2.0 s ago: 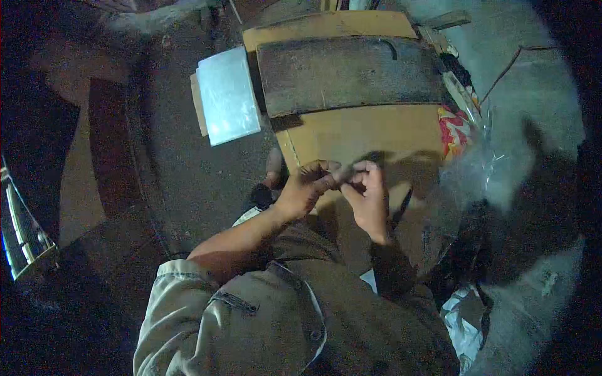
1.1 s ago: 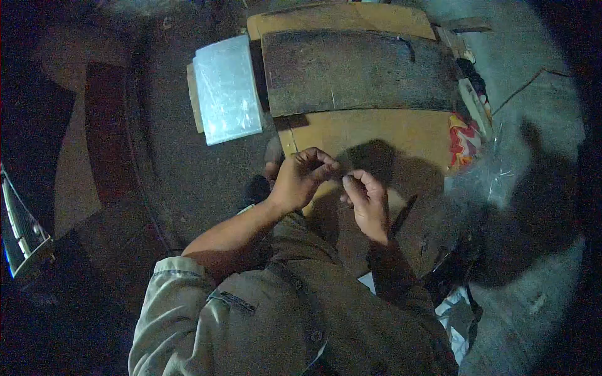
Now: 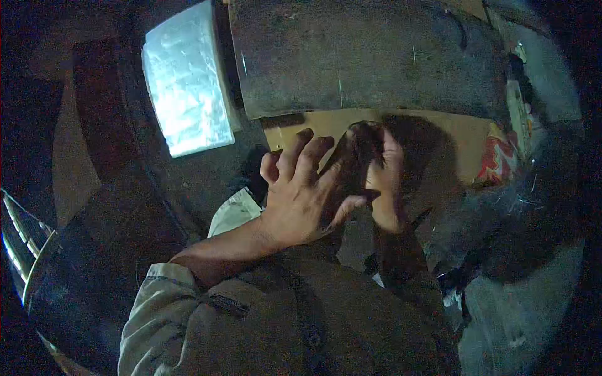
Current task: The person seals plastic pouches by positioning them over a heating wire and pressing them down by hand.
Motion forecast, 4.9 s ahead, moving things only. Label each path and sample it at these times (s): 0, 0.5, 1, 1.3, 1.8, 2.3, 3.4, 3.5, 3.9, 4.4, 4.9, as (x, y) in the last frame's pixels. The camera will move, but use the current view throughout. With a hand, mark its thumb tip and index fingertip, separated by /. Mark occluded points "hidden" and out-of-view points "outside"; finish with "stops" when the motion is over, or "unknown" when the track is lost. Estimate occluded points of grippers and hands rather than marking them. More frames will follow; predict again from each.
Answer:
small dark curved tool: (461, 28) (461, 28) (461, 28) (461, 28) (464, 34) (424, 62) (427, 63) (454, 48) (458, 33) stops
clear plastic pouch: (331, 61) (331, 61) (331, 61) (331, 61) (331, 61) (331, 61) (331, 61) (331, 61) (331, 61) (336, 65) (329, 235)
small clear plastic piece: (346, 122) (341, 109) (339, 107) (335, 105) hidden hidden hidden hidden hidden hidden hidden
left hand: (357, 202)/(346, 146) (374, 187)/(348, 122) (370, 189)/(345, 122) (370, 187)/(347, 122) (367, 184)/(347, 119) (365, 180)/(345, 125) (370, 177)/(348, 115) (367, 176)/(346, 117) (342, 208)/(337, 163) (285, 155)/(301, 146) (269, 176)/(308, 158)
right hand: (362, 136)/(357, 127) (359, 135)/(355, 124) (359, 130)/(355, 123) (380, 130)/(378, 123) (457, 35)/(473, 44) (431, 87)/(434, 82) (440, 84)/(444, 80) (459, 64)/(462, 62) (463, 54)/(475, 57) (350, 111)/(345, 113) (334, 225)/(334, 212)

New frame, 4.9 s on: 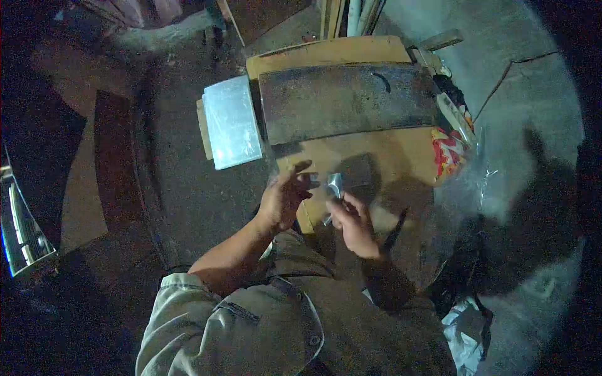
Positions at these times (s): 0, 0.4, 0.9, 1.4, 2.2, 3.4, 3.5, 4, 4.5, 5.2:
clear plastic pouch: (329, 186) (318, 201) (319, 253) (314, 294) (327, 278) (318, 318) (320, 276) (300, 104) (309, 98) (311, 105)
left hand: (291, 166)/(310, 163) (275, 200)/(301, 198) (242, 246)/(287, 223) (240, 273)/(279, 245) (266, 259)/(272, 256) (266, 302)/(266, 289) (251, 253)/(249, 243) (217, 100)/(207, 89) (304, 145)/(294, 116) (307, 163)/(297, 123)
right hand: (332, 203)/(330, 199) (360, 219)/(355, 215) (381, 266)/(385, 252) (398, 311)/(385, 271) (374, 270)/(374, 261) (368, 279)/(374, 266) (375, 260)/(381, 252) (356, 109)/(356, 115) (342, 82)/(353, 67) (336, 123)/(337, 99)

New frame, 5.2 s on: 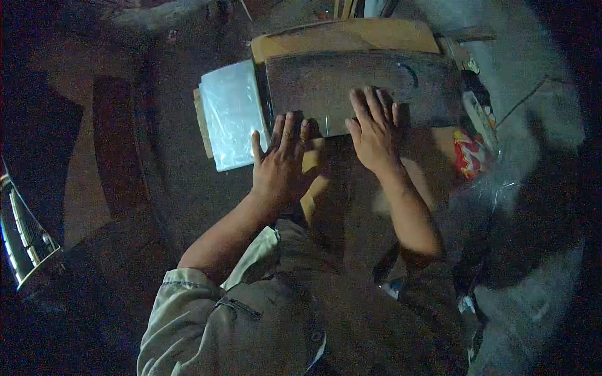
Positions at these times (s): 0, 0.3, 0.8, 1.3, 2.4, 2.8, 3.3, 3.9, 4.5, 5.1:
small clear plastic piece: hidden hidden hidden hidden (346, 191) (335, 201) (335, 214) (336, 208) (326, 205) (341, 192)
left hand: (317, 166)/(306, 120) (321, 179)/(310, 131) (326, 180)/(314, 135) (324, 209)/(319, 165) (329, 214)/(320, 193) (324, 197)/(327, 199) (328, 211)/(329, 214) (324, 216)/(330, 204) (317, 210)/(322, 200) (327, 188)/(329, 181)
right hand: (352, 120)/(355, 93) (357, 120)/(361, 93) (359, 128)/(363, 100) (361, 174)/(368, 154) (356, 190)/(358, 187) (340, 204)/(347, 191) (343, 216)/(341, 214) (341, 216)/(342, 215) (360, 193)/(372, 180) (345, 202)/(345, 191)

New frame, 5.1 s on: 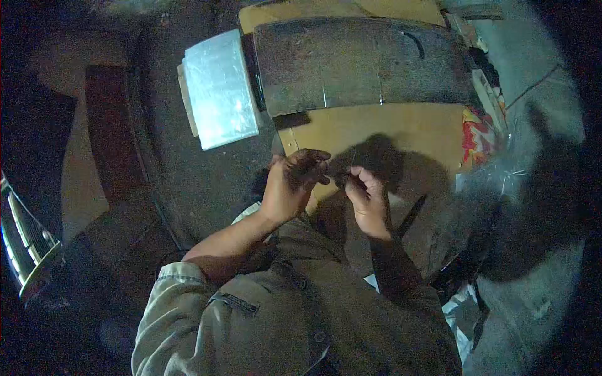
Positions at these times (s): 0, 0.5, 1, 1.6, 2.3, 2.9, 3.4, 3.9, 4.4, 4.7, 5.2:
small dark curved tool: (416, 41) (416, 41) (416, 41) (416, 41) (416, 43) (349, 93) (338, 97) (353, 86) (413, 18) (420, 36) (412, 36)
small clear plastic piece: (339, 171) (324, 129) (322, 112) (315, 103) hidden hidden hidden hidden hidden hidden hidden
left hand: (323, 167)/(326, 159) (306, 165)/(299, 143) (348, 167)/(333, 123) (351, 159)/(329, 115) (353, 158)/(327, 120) (351, 159)/(327, 115) (347, 160)/(327, 117) (349, 163)/(326, 114) (344, 156)/(321, 114) (332, 176)/(317, 141) (312, 120)/(315, 122)
right hand: (343, 183)/(344, 171) (335, 127)/(334, 129) (345, 128)/(342, 122) (363, 111)/(365, 110) (411, 44)/(425, 47) (361, 100)/(363, 90) (349, 103)/(348, 96) (364, 93)/(365, 86) (412, 17)/(418, 17) (415, 33)/(420, 33) (408, 81)/(414, 79)

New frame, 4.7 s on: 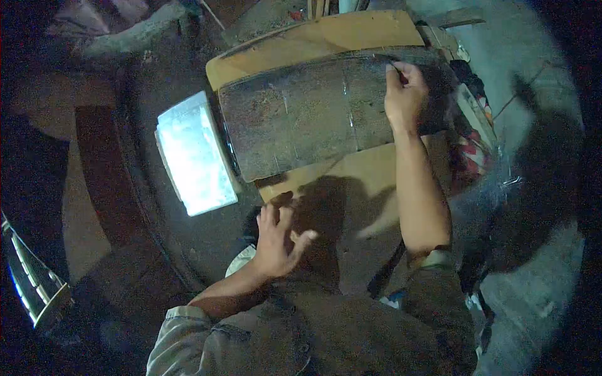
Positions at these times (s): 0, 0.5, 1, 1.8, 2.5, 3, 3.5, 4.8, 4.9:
clear plastic pouch: (293, 122) (293, 124) (298, 195) (473, 207) hidden hidden hidden hidden hidden
bundle of translucent plastic pouches: hidden hidden hidden hidden hidden hidden (268, 263) (209, 193) (208, 246)
left hand: (315, 235)/(297, 201) (291, 179)/(294, 179) (314, 260)/(317, 261) outside outside outside outside (159, 258)/(184, 224) (155, 284)/(171, 221)
right hand: (389, 66)/(395, 64) (384, 128)/(390, 123) (333, 229)/(331, 217) (479, 246)/(480, 239) (451, 299)/(457, 294) (430, 305)/(439, 303) (342, 277)/(350, 260) (214, 263)/(227, 256) (204, 306)/(213, 306)

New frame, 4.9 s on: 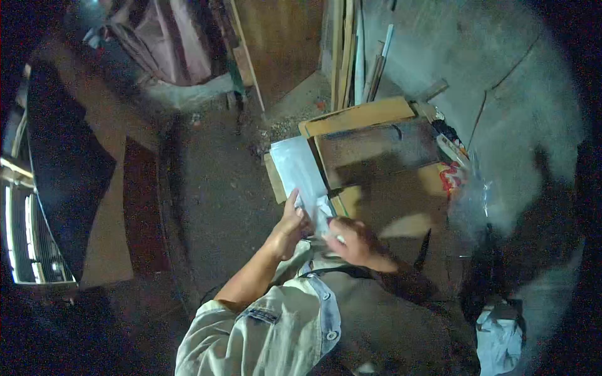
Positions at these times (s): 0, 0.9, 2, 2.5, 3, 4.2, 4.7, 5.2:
bundle of translucent plastic pouches: (318, 212) (371, 217) (373, 189) (384, 204) (376, 233) (388, 222) (395, 216) (403, 201)
clear plastic pouch: hidden hidden hidden hidden hidden hidden (428, 211) (472, 249)
left hand: (301, 210)/(297, 192) (396, 238)/(379, 184) (360, 181)/(365, 182) (394, 208)/(396, 214) (381, 229)/(379, 227) (384, 216)/(375, 224) (366, 193)/(367, 205) (393, 189)/(391, 198)
right hand: (328, 234)/(338, 228) (380, 251)/(383, 243) (402, 246)/(392, 247) (400, 241)/(403, 229) (400, 241)/(394, 238) (414, 236)/(413, 235) (454, 231)/(448, 234) (487, 283)/(498, 281)

